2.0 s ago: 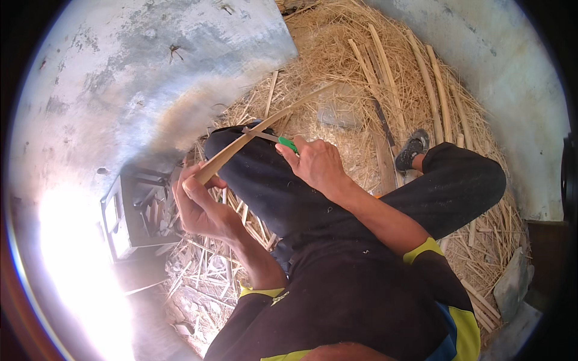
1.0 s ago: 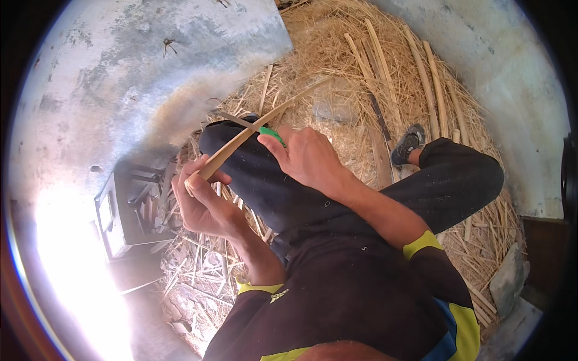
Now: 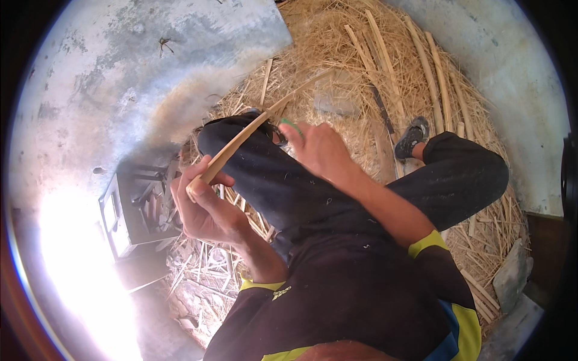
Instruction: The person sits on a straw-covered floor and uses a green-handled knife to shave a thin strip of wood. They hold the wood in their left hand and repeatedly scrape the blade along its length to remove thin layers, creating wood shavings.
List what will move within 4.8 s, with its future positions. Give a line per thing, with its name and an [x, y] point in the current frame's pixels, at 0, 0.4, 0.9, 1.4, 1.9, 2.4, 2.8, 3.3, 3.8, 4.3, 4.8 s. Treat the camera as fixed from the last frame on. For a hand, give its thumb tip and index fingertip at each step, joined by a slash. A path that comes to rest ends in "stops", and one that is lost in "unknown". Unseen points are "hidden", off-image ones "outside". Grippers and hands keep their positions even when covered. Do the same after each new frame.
thin wooden strip: [256, 124] [256, 128] [259, 121] [254, 128] [264, 124] [268, 123] [263, 123] [271, 125] [265, 123] [271, 119] [264, 122]
green-handled knife: [284, 120] [306, 110] [298, 111] [313, 106] [273, 143] [288, 123] [314, 113] [268, 150] [279, 132] [302, 115] [309, 116]
left hand: [185, 185]/[203, 160] [187, 186]/[202, 161] [189, 186]/[204, 159] [186, 189]/[204, 163] [197, 187]/[212, 159] [192, 189]/[211, 160] [187, 182]/[207, 159] [197, 188]/[215, 166] [190, 182]/[211, 164] [186, 181]/[204, 166] [190, 183]/[203, 164]
right hand: [281, 132]/[296, 137] [306, 117]/[323, 129] [297, 118]/[313, 129] [308, 112]/[326, 127] [277, 154]/[294, 166] [293, 129]/[304, 141] [310, 123]/[322, 129] [276, 156]/[291, 161] [284, 140]/[303, 150] [304, 119]/[317, 128] [312, 107]/[317, 124]

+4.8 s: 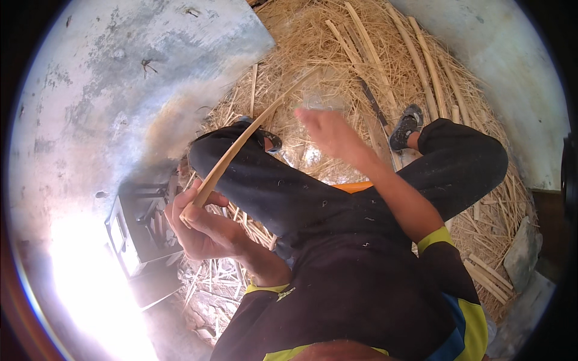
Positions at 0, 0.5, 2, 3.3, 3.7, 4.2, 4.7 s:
thin wooden strip: [244, 137] [247, 136] [240, 146] [239, 146] [232, 151] [234, 145] [240, 149]
green-handled knife: [296, 120] [304, 120] [248, 171] [226, 191] [304, 138] [274, 150] [240, 191]
left hand: [179, 207]/[191, 185] [186, 205]/[197, 183] [188, 198]/[190, 191] [185, 194]/[188, 189] [186, 180]/[188, 175] [194, 189]/[190, 180] [206, 197]/[199, 192]
right hand: [296, 112]/[306, 127] [298, 124]/[312, 141] [259, 184]/[277, 184] [237, 208]/[266, 204] [305, 143]/[313, 143] [276, 168]/[294, 173] [253, 205]/[278, 208]

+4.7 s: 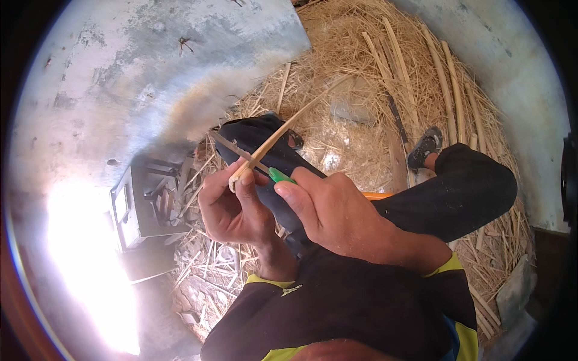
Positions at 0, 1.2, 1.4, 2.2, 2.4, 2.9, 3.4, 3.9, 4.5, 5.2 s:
thin wooden strip: [281, 132] [285, 122] [285, 125] [287, 121] [289, 121] [292, 118] [294, 127] [290, 146] [297, 144] [287, 130]
green-handled knife: [272, 172] [303, 140] [282, 153] [320, 124] [300, 133] [331, 116] [332, 124] [314, 170] [324, 156] [305, 162]
left hand: [240, 171]/[232, 166] [239, 161]/[229, 160] [244, 166]/[235, 166] [233, 164]/[232, 169] [230, 162]/[232, 172] [229, 171]/[230, 175] [245, 196]/[238, 174] [242, 242]/[234, 204] [247, 248]/[253, 212] [207, 217]/[228, 197]
right hand: [283, 188]/[305, 195] [307, 154]/[319, 162] [291, 166]/[307, 172] [324, 130]/[334, 143] [310, 138]/[321, 155] [332, 117]/[337, 138] [337, 130]/[344, 148] [313, 182]/[329, 191] [322, 160]/[334, 171] [321, 144]/[329, 148]

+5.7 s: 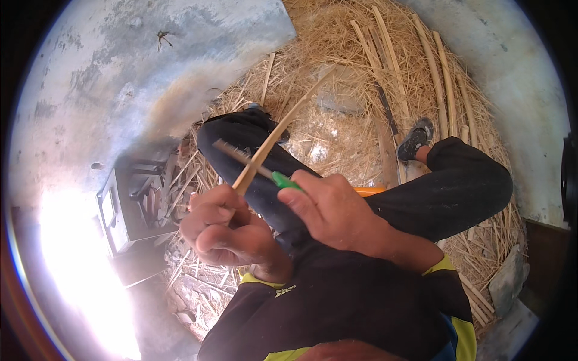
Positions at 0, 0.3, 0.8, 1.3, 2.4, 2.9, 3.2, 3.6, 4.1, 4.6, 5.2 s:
thin wooden strip: [274, 137] [266, 145] [276, 144] [280, 135] [288, 157] [303, 157] [305, 160] [299, 157] [295, 162] [296, 158] [286, 162]
green-handled knife: [275, 177] [271, 175] [309, 143] [295, 147] [349, 139] [301, 185] [306, 181] [310, 162] [298, 177] [351, 125] [286, 187]
left hand: [192, 246]/[220, 211] [191, 238]/[221, 206] [197, 244]/[230, 212] [185, 236]/[228, 213] [226, 319]/[243, 244] [199, 308]/[269, 271] [187, 288]/[259, 269] [185, 276]/[252, 264] [185, 274]/[247, 265] [179, 270]/[241, 262] [181, 265]/[238, 262]
right hand: [280, 198]/[299, 199] [277, 187]/[298, 185] [301, 161]/[314, 166] [297, 156]/[309, 167] [359, 147]/[363, 165] [309, 197]/[327, 200] [313, 192]/[327, 196] [307, 184]/[324, 188] [312, 175]/[326, 184] [347, 129]/[361, 145] [299, 185]/[320, 190]

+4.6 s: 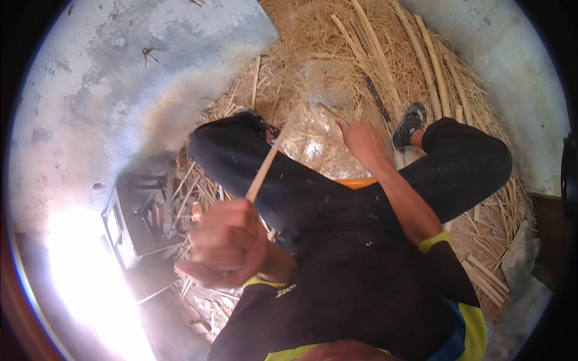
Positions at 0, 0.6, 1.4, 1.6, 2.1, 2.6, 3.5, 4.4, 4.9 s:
thin wooden strip: [272, 153] [263, 159] [246, 154] [251, 154] [253, 158] [250, 161] [239, 163] [233, 161] [237, 157]
green-handled knife: [336, 116] [274, 184] [271, 175] [280, 172] [283, 158] [271, 174] [245, 208] [257, 183] [267, 178]
left hand: [170, 271]/[230, 260] [171, 266]/[228, 261] [158, 259]/[219, 254] [159, 259]/[222, 254] [163, 261]/[221, 254] [155, 250]/[210, 247] [151, 252]/[191, 238] [148, 238]/[189, 222] [157, 246]/[196, 229]
right hand: [333, 121]/[349, 135] [285, 181]/[309, 184] [280, 185]/[298, 188] [286, 178]/[304, 182] [281, 176]/[306, 181] [288, 161]/[306, 158] [257, 229]/[282, 220] [263, 198]/[281, 194] [274, 187]/[292, 187]

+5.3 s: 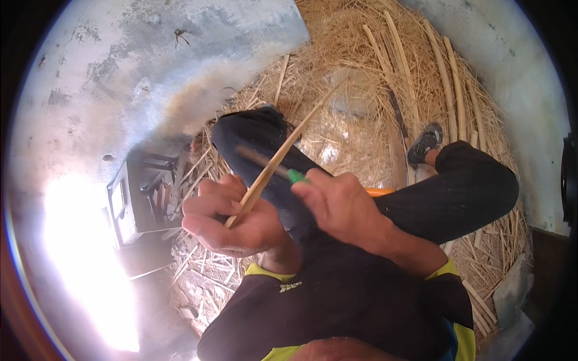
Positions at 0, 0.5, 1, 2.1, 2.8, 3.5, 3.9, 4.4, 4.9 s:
thin wooden strip: [283, 150] [279, 155] [279, 181] [278, 151] [273, 148] [274, 163] [273, 167] [281, 155] [281, 147]
green-handled knife: [291, 175] [283, 183] [312, 172] [303, 169] [282, 182] [291, 187] [283, 204] [302, 150] [340, 123]
left hand: [191, 226]/[223, 210] [180, 227]/[221, 215] [188, 214]/[235, 208] [178, 201]/[227, 197] [178, 194]/[214, 196] [183, 209]/[222, 210] [181, 207]/[219, 211] [202, 185]/[182, 197] [180, 204]/[217, 202]
right hand: [303, 187]/[315, 194] [289, 196]/[310, 194] [315, 182]/[336, 182] [314, 178]/[325, 187] [294, 192]/[309, 204] [298, 205]/[316, 214] [302, 207]/[311, 208] [309, 159]/[321, 169] [333, 134]/[345, 151]

